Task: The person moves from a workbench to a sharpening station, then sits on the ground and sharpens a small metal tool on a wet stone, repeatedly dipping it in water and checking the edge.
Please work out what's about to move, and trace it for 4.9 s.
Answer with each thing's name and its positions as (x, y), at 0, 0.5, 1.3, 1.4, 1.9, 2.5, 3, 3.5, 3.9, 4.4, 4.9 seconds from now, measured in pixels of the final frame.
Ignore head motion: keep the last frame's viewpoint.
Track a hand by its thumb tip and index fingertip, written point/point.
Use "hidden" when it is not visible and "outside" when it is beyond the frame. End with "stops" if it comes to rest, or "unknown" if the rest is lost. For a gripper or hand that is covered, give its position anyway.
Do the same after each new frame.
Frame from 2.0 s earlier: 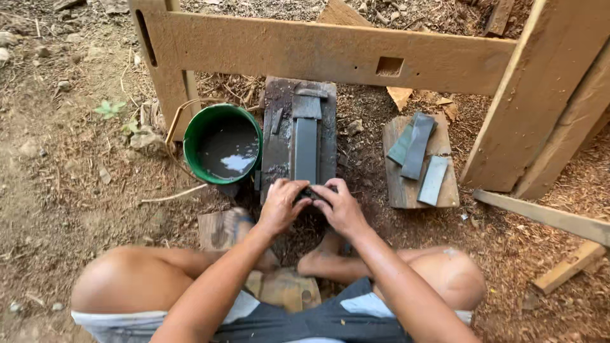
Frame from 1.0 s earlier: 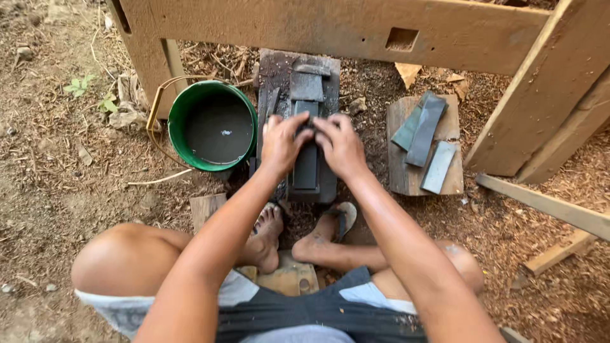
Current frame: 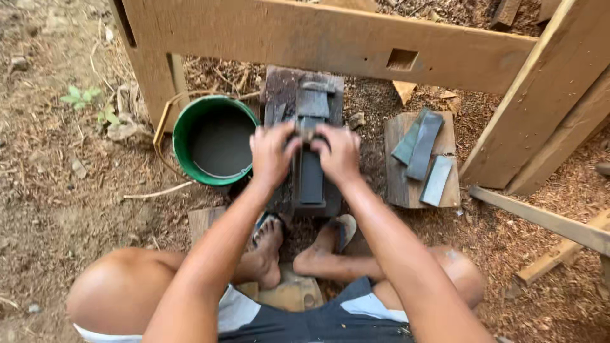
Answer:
small metal blade-sharpening jig: (307, 135) (304, 163) (312, 190) (315, 164) (318, 129) (319, 169) (320, 132) (316, 181) (318, 181) (312, 142) (305, 133)
left hand: (297, 154)/(290, 137) (299, 170)/(291, 153) (309, 182)/(304, 164) (311, 167)/(305, 149) (316, 148)/(311, 133) (315, 170)/(317, 154) (316, 157)/(315, 143) (311, 181)/(314, 163) (315, 176)/(311, 156) (308, 152)/(301, 139) (299, 153)/(289, 138)
right hand: (317, 151)/(316, 138) (316, 167)/(314, 154) (324, 176)/(322, 163) (326, 165)/(324, 154) (330, 160)/(327, 148) (331, 173)/(319, 156) (330, 158)/(325, 146) (330, 177)/(324, 163) (326, 173)/(325, 156) (320, 151)/(319, 142) (315, 151)/(321, 137)

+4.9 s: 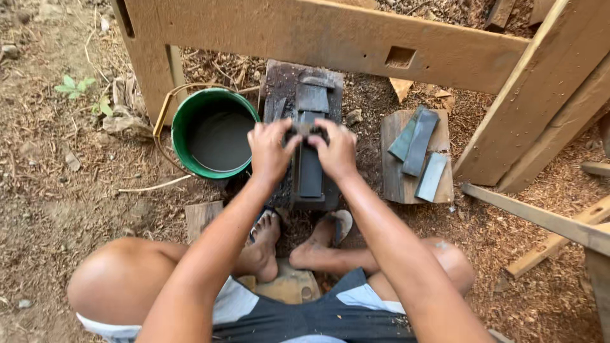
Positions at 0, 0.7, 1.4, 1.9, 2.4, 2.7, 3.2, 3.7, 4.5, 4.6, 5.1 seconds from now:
small metal blade-sharpening jig: (303, 131) (300, 127) (302, 137) (314, 142) (320, 184) (324, 165) (324, 168) (326, 125) (310, 134) (305, 184) (305, 148)
left hand: (297, 150)/(288, 135) (296, 151)/(286, 136) (297, 150)/(286, 137) (306, 153)/(299, 141) (318, 171)/(311, 156) (317, 167)/(313, 151) (316, 171)/(314, 155) (313, 151)/(310, 136) (302, 153)/(294, 139) (302, 185)/(294, 164) (298, 160)/(290, 145)
right hand: (314, 149)/(319, 135) (310, 152)/(314, 140) (312, 149)/(313, 137) (324, 152)/(325, 138) (331, 169)/(332, 156) (331, 168)/(334, 159) (330, 171)/(337, 161) (331, 152)/(335, 146) (315, 150)/(318, 140) (310, 179)/(313, 166) (313, 157)/(314, 146)

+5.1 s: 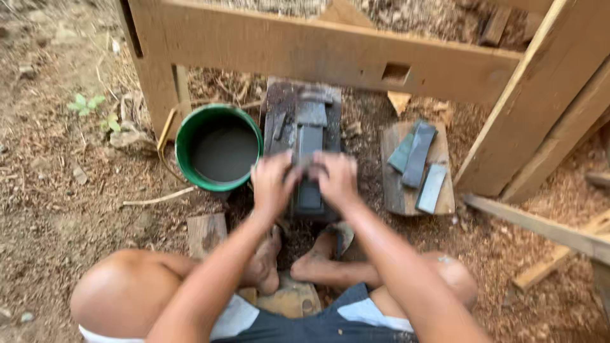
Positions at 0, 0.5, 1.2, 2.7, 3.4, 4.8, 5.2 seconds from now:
small metal blade-sharpening jig: (304, 164) (301, 146) (306, 136) (323, 149) (324, 180) (310, 173) (302, 179)
left hand: (298, 175)/(289, 161) (296, 165)/(287, 150) (298, 163)/(290, 150) (313, 162)/(308, 147) (318, 183)/(315, 164) (305, 177)/(299, 164) (298, 180)/(293, 164)
right hand: (312, 173)/(313, 161) (312, 162)/(314, 151) (313, 159)/(314, 151) (330, 162)/(333, 152) (332, 180)/(332, 171) (319, 180)/(320, 167) (311, 180)/(312, 165)

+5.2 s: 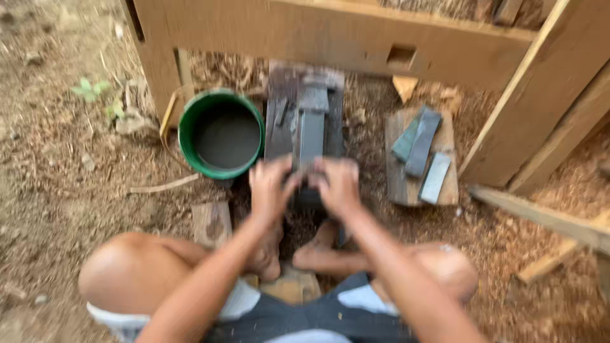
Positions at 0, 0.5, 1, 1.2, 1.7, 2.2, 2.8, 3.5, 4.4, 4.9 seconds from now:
small metal blade-sharpening jig: (303, 171) (303, 174) (302, 128) (301, 189) (313, 153) (317, 131) (319, 184) (319, 186) (320, 144) (318, 136)
left hand: (300, 171)/(295, 156) (299, 173)/(290, 159) (296, 148)/(287, 133) (298, 179)/(290, 162) (307, 164)/(303, 148) (313, 157)/(308, 145) (319, 177)/(320, 166) (318, 175)/(320, 160) (311, 154)/(318, 142) (309, 152)/(303, 137)
right hand: (312, 171)/(314, 157) (310, 170)/(309, 159) (311, 150)/(316, 137) (310, 176)/(312, 163) (321, 160)/(322, 148) (328, 159)/(321, 146) (327, 177)/(318, 163) (324, 186)/(321, 169) (331, 162)/(323, 147) (324, 155)/(332, 139)

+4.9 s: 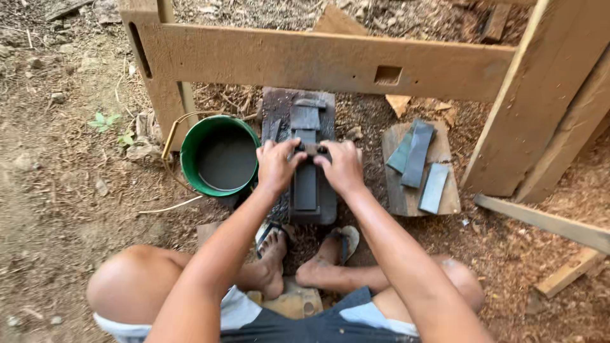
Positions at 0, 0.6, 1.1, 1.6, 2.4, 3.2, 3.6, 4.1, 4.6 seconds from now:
small metal blade-sharpening jig: (310, 150) (297, 181) (293, 144) (294, 179) (295, 193) (304, 198) (311, 199) (311, 190) (311, 150)
left hand: (302, 166)/(295, 152) (294, 185)/(283, 168) (296, 173)/(282, 158) (296, 180)/(281, 165) (297, 194)/(283, 177) (305, 195)/(298, 177) (308, 198)/(304, 183) (311, 185)/(310, 171) (313, 161)/(310, 148)
right hand: (316, 168)/(323, 153) (307, 181)/(308, 167) (303, 163)/(306, 151) (306, 181)/(304, 168) (303, 188)/(304, 175) (310, 197)/(309, 185) (315, 196)/(316, 184) (321, 186)/(314, 172) (321, 163)/(317, 151)

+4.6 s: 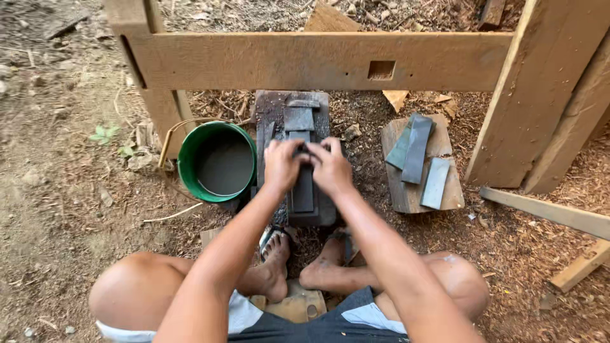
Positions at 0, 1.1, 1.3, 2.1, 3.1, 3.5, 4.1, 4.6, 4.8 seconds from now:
small metal blade-sharpening jig: (304, 152) (290, 215) (275, 228) (249, 249) (258, 238) (259, 240) (259, 239) (229, 162) (227, 168)
left hand: (307, 163)/(303, 149) (304, 252)/(270, 191) (295, 263)/(260, 195) (247, 283)/(251, 213) (261, 260)/(255, 210) (265, 261)/(255, 211) (266, 261)/(257, 212) (247, 175)/(230, 167) (241, 176)/(216, 163)
right hand: (315, 165)/(310, 152) (289, 242)/(302, 214) (277, 252)/(288, 228) (261, 262)/(243, 250) (266, 249)/(254, 235) (264, 252)/(256, 234) (266, 250)/(259, 235) (286, 226)/(295, 187) (300, 217)/(309, 182)

